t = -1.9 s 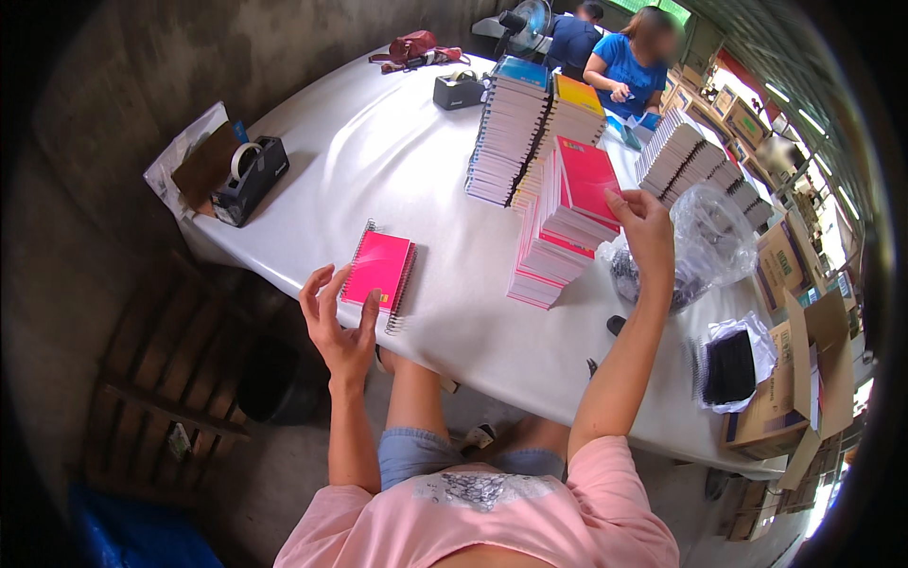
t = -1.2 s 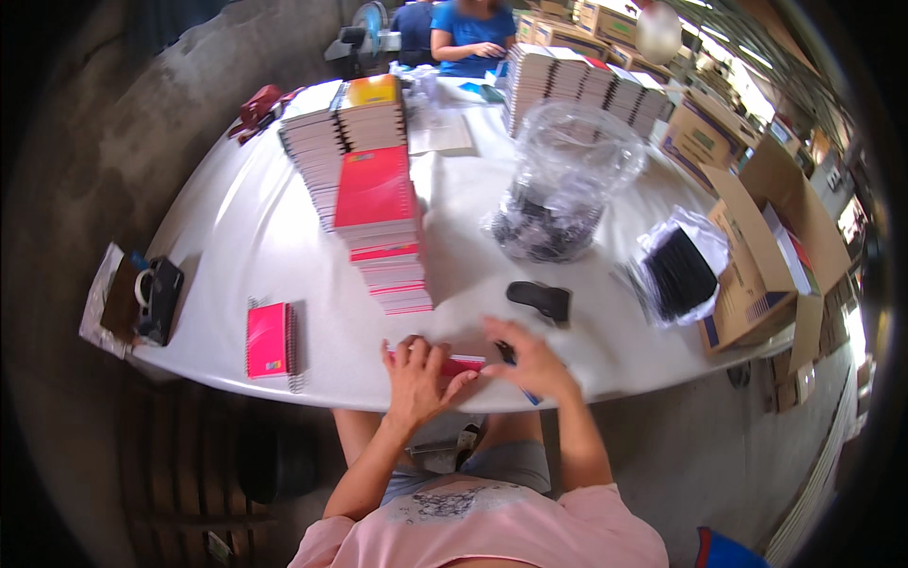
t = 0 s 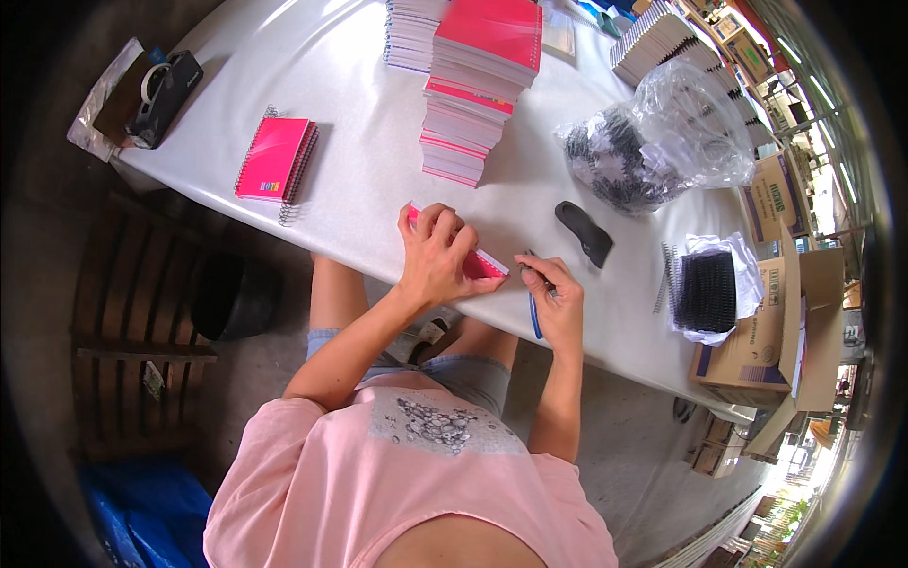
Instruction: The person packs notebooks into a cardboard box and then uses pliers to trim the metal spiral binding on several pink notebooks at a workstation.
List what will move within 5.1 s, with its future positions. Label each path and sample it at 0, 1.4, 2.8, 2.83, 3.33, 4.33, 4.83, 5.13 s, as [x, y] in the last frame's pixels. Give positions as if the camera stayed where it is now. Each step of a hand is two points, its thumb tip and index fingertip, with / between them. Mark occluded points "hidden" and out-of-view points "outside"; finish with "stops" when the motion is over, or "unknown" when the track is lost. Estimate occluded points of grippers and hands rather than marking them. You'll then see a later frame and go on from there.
pink notebook: [468, 257] [476, 265] [475, 253] [478, 254] [484, 255] [457, 224] [459, 201] [443, 211]
blue-handled pliers: [536, 300] [536, 300] [536, 300] [536, 300] [536, 300] [515, 283] [458, 276] [489, 266]
black rubber pad: [585, 233] [585, 233] [525, 239] [531, 249] [487, 230] [573, 215] stops
black spiral coil: [539, 275] [528, 288] [519, 278] [515, 271] [491, 251] [469, 219] [471, 201] [451, 192]
left hand: [498, 275]/[469, 242] [505, 286]/[482, 243] [490, 272]/[462, 224] [489, 270]/[459, 219] [489, 271]/[446, 186] [460, 232]/[402, 169] [448, 230]/[409, 188] [422, 213]/[379, 181]
right hand: [522, 273]/[520, 257] [523, 292]/[519, 268] [528, 253]/[514, 233] [526, 251]/[513, 231] [500, 233]/[482, 214] [504, 296]/[514, 265] [458, 293]/[458, 258] [487, 285]/[489, 250]

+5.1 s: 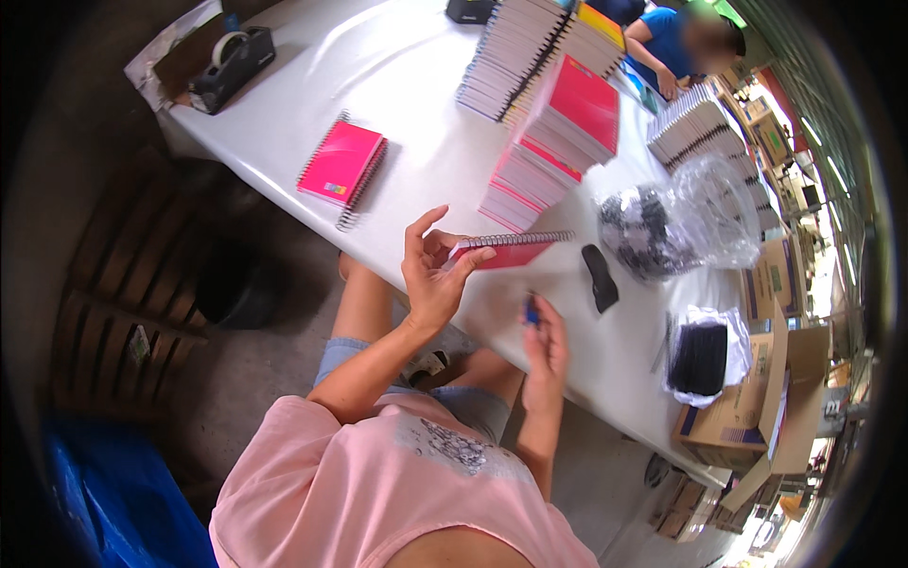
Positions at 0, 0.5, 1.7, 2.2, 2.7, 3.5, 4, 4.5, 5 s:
pink notebook: [502, 254] [441, 232] [354, 165] [341, 161] stops
pink notebook: [585, 102] [585, 102] [585, 102] [585, 102] [605, 112] [481, 279] [485, 284] [488, 284] [498, 285]
blue-handled pliers: [532, 310] [580, 350] stops
black spiral coil: [515, 239] [444, 201] [333, 144] [319, 148] stops
black spiral coil: hidden hidden hidden hidden hidden [676, 339] [673, 318] [567, 310] [552, 312]
left hand: [484, 251]/[453, 214] [359, 218]/[370, 200] [325, 201]/[319, 175] [297, 206]/[273, 178] [284, 187]/[271, 166] [506, 308]/[486, 273] [510, 298]/[494, 268] [508, 300]/[491, 272] [513, 302]/[499, 271]
right hand: [526, 326]/[531, 296] [474, 255]/[492, 225] [376, 142]/[377, 125] [442, 124]/[469, 81] [614, 130]/[648, 122] [613, 308]/[641, 282] [672, 333]/[675, 325] [559, 309]/[559, 290] [538, 312]/[538, 298]

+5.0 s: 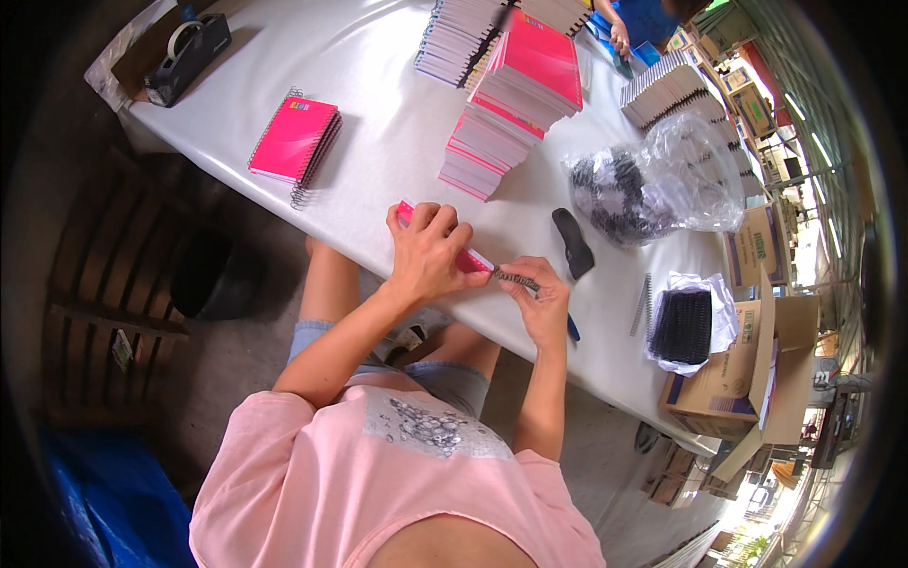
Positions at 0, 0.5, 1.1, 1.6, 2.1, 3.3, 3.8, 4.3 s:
pink notebook: [461, 254] [461, 255] [458, 265] [460, 267] [462, 265] [453, 228] [456, 213] [430, 210]
blue-handled pliers: [570, 324] [570, 324] [570, 324] [570, 324] [570, 324] [553, 296] [454, 277] [497, 284]
black rubber pad: [573, 243] [573, 243] [505, 266] [512, 254] [520, 269] [564, 242] stops
black spiral coil: [518, 280] [512, 285] [502, 297] [499, 296] [482, 275] [469, 222] [471, 208] [441, 190]
left hand: [479, 272]/[461, 239] [482, 275]/[462, 241] [480, 289]/[454, 247] [477, 290]/[453, 246] [474, 278]/[444, 192] [453, 236]/[414, 173] [442, 235]/[394, 173] [405, 213]/[374, 183]
right hand: [505, 280]/[505, 266] [505, 286]/[500, 260] [516, 270]/[509, 253] [515, 267]/[500, 251] [504, 253]/[492, 232] [534, 308]/[558, 285] [442, 285]/[452, 250] [487, 292]/[500, 266]

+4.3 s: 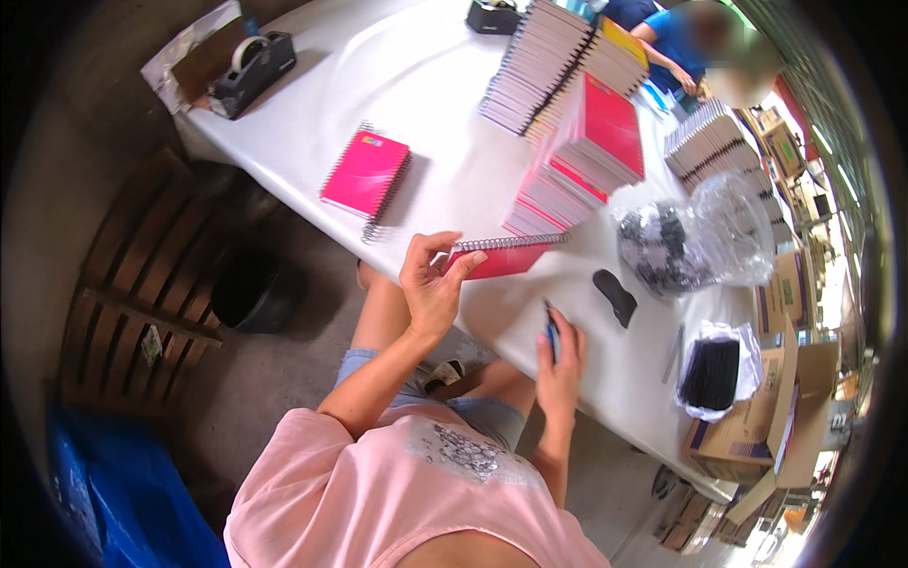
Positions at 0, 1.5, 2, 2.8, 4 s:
pink notebook: [499, 258] [367, 169] stops
pink notebook: [613, 125] [613, 125] [670, 130] [520, 301] [527, 307]
blue-handled pliers: [552, 331] [578, 348] stops
black spiral coil: [512, 241] [345, 154] stops
black spiral coil: hidden hidden [698, 353] [675, 339] [565, 330]
left hand: [476, 259]/[449, 228] [300, 195]/[280, 180] [367, 196]/[344, 160] [542, 320]/[530, 288] [542, 324]/[533, 295]
right hand: [540, 338]/[554, 314] [613, 144]/[654, 133] [692, 155]/[688, 156] [671, 349]/[687, 342] [570, 325]/[560, 319]

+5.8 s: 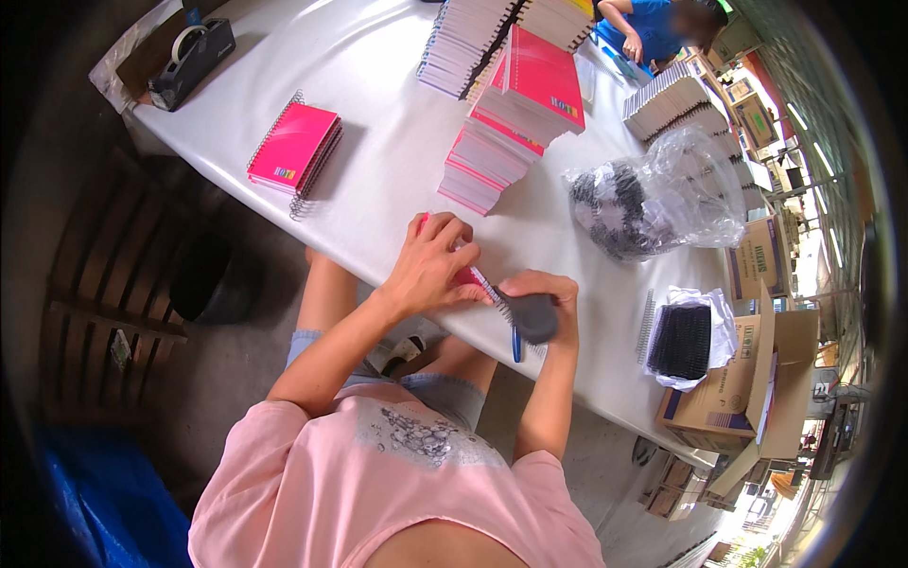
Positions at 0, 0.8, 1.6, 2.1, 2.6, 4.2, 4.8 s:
pink notebook: [465, 275] [456, 271] [476, 281] [474, 253] [473, 234] [294, 144] [296, 142]
pink notebook: [545, 75] [545, 75] [545, 75] [545, 75] [545, 75] [545, 75] [567, 92]
blue-handled pliers: [518, 338] [518, 338] [518, 338] [527, 311] [460, 316] [537, 314] [537, 314]
black rubber pad: [531, 314] [494, 249] [559, 250] [564, 263] stops
black spiral coil: [508, 315] [478, 283] [487, 273] [490, 249] [490, 238] [270, 131] [274, 130]
left hand: [487, 302]/[468, 258] [469, 285]/[438, 203] [466, 261]/[450, 235] [465, 257]/[440, 249] [462, 266]/[441, 263] [278, 185]/[265, 157] [273, 180]/[258, 154]
right hand: [522, 285]/[510, 271] [508, 262]/[496, 244] [565, 273]/[578, 251] [515, 321]/[530, 293] [466, 326]/[463, 297] [303, 121]/[290, 101] [583, 111]/[577, 119]

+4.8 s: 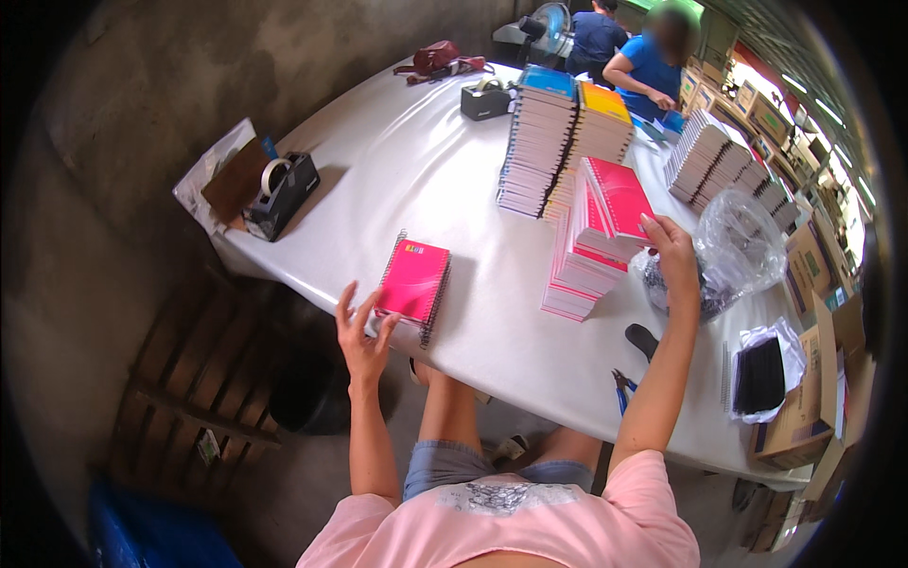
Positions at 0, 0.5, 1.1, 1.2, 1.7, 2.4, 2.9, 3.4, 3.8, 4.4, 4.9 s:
pink notebook: [621, 197] [609, 189] [576, 332] [559, 361] [545, 373] [553, 377] [556, 375] [562, 375] [558, 379] [558, 374] [552, 371]
pink notebook: hidden [587, 207] [611, 204] stops
black rubber pad: [643, 341] [643, 341] [643, 341] [643, 341] [643, 341] [643, 341] [643, 341] [643, 336] [617, 380] [598, 355] [587, 355]
black spiral coil: [727, 374] [727, 374] [727, 374] [727, 374] [715, 349] [616, 382] [605, 391] [612, 403] [604, 397] [599, 394] [574, 381]
left hand: [393, 315]/[377, 292] [594, 277]/[589, 225] [570, 327]/[585, 317] [544, 352]/[561, 349] [572, 385]/[549, 362] [576, 387]/[564, 368] [586, 390]/[564, 359] [585, 391]/[559, 359] [580, 396]/[554, 363] [575, 388]/[547, 358] [567, 389]/[529, 322]
right hand: [640, 217]/[635, 221] [636, 208]/[641, 204] [666, 349]/[688, 318] [706, 352]/[727, 337] [720, 357]/[725, 339] [606, 380]/[603, 368] [600, 387]/[596, 366] [644, 350]/[646, 325] [607, 382]/[596, 373] [600, 371]/[588, 355] [584, 358]/[573, 344]

